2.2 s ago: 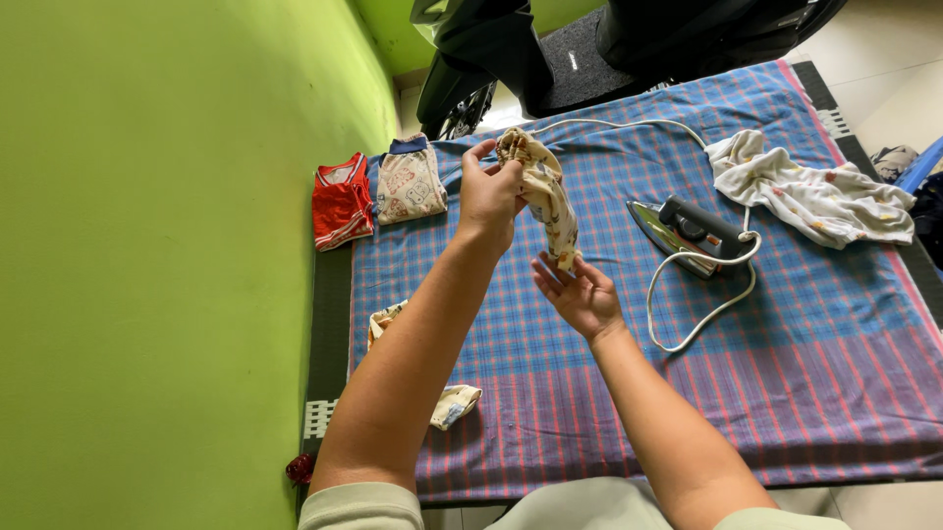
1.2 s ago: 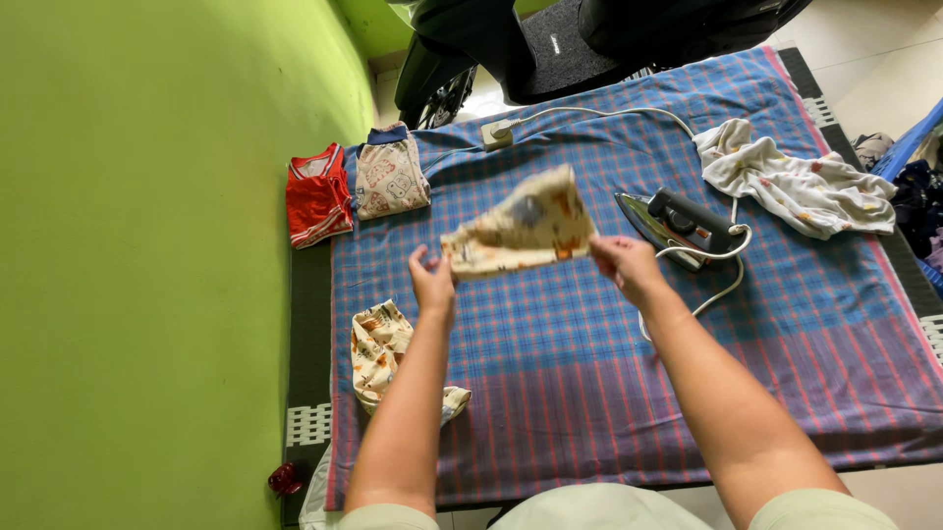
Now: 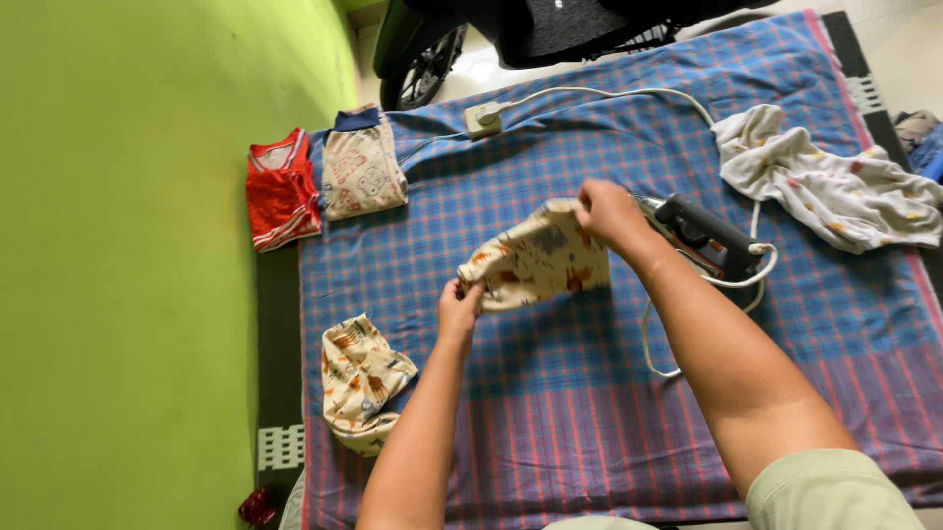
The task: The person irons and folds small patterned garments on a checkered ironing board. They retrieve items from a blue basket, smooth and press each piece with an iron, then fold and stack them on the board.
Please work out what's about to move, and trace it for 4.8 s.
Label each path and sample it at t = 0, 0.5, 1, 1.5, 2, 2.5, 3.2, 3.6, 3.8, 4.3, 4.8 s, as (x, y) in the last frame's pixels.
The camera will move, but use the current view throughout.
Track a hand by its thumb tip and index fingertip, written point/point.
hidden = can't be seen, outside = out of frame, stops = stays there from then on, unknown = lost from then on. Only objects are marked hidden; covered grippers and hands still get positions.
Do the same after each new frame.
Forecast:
cream animal-print shorts: (539, 261) (536, 229) (506, 248) (506, 233) (499, 229) (502, 242) (525, 224) (530, 223) (529, 226) (491, 246) (491, 246)
black electric iron: (701, 240) (692, 225) (534, 226) (541, 182) (555, 214) (539, 206) (589, 172) (645, 83) (638, 116) (630, 131) (630, 131)
left hand: (479, 286)/(474, 280) (476, 259)/(467, 268) (472, 261)/(470, 270) (464, 264)/(464, 276) (466, 262)/(465, 272) (464, 268)/(461, 277) (461, 268)/(457, 275) (460, 263)/(457, 271) (459, 258)/(456, 265) (405, 283)/(396, 274) (387, 398)/(365, 366)
right hand: (575, 211)/(581, 201) (662, 208)/(683, 191) (505, 221)/(512, 203) (520, 166)/(533, 152) (520, 234)/(527, 208) (504, 223)/(516, 199) (554, 162)/(571, 134) (656, 84)/(681, 80) (646, 132)/(666, 125) (615, 207)/(633, 196) (422, 385)/(422, 368)

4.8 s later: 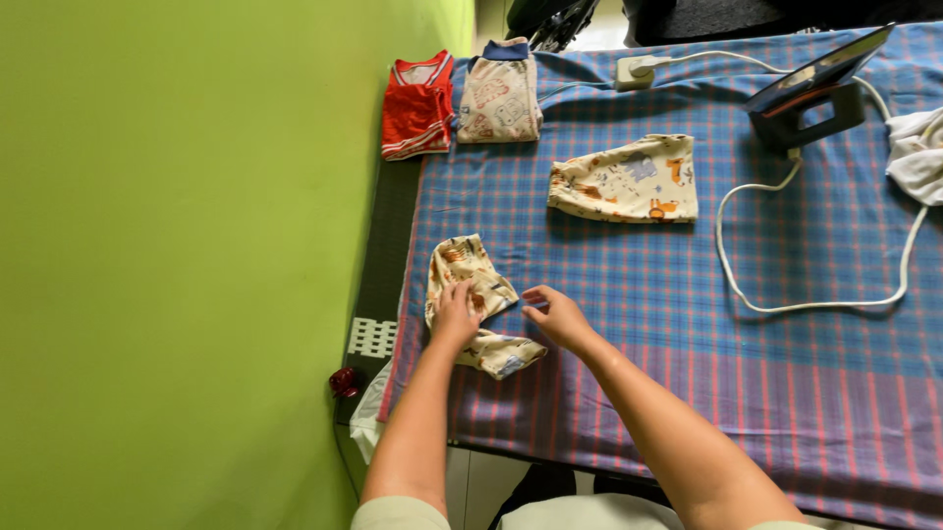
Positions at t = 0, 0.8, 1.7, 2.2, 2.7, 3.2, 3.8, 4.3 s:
cream animal-print T-shirt: (474, 294) (448, 312) (462, 300) (574, 299) (653, 290) (593, 290) (574, 286) (577, 275)
left hand: (483, 314)/(471, 278) (394, 351)/(404, 336) (442, 255)/(436, 238) (487, 269)/(491, 240) (552, 262)/(544, 223) (507, 291)/(498, 264) (491, 317)/(492, 318) (475, 246)/(479, 241)
right hand: (525, 307)/(527, 293) (548, 250)/(549, 252) (511, 281)/(513, 265) (637, 254)/(635, 226) (694, 229)/(694, 217) (621, 209)/(617, 193) (644, 344)/(661, 348) (755, 280)/(766, 271)

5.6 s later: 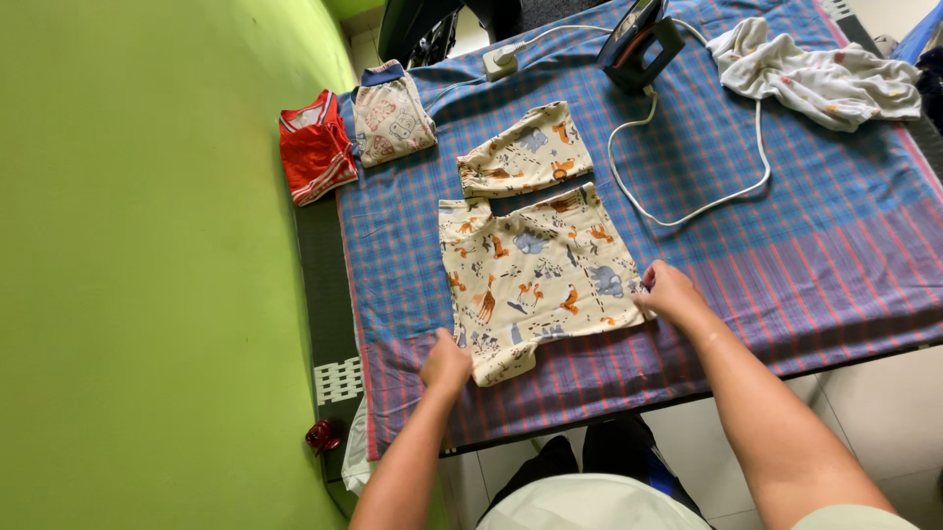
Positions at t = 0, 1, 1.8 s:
left hand: (458, 345)/(447, 340) (426, 250)/(415, 254) (540, 246)/(515, 215)
right hand: (634, 298)/(651, 282) (570, 184)/(574, 176) (598, 130)/(614, 116)

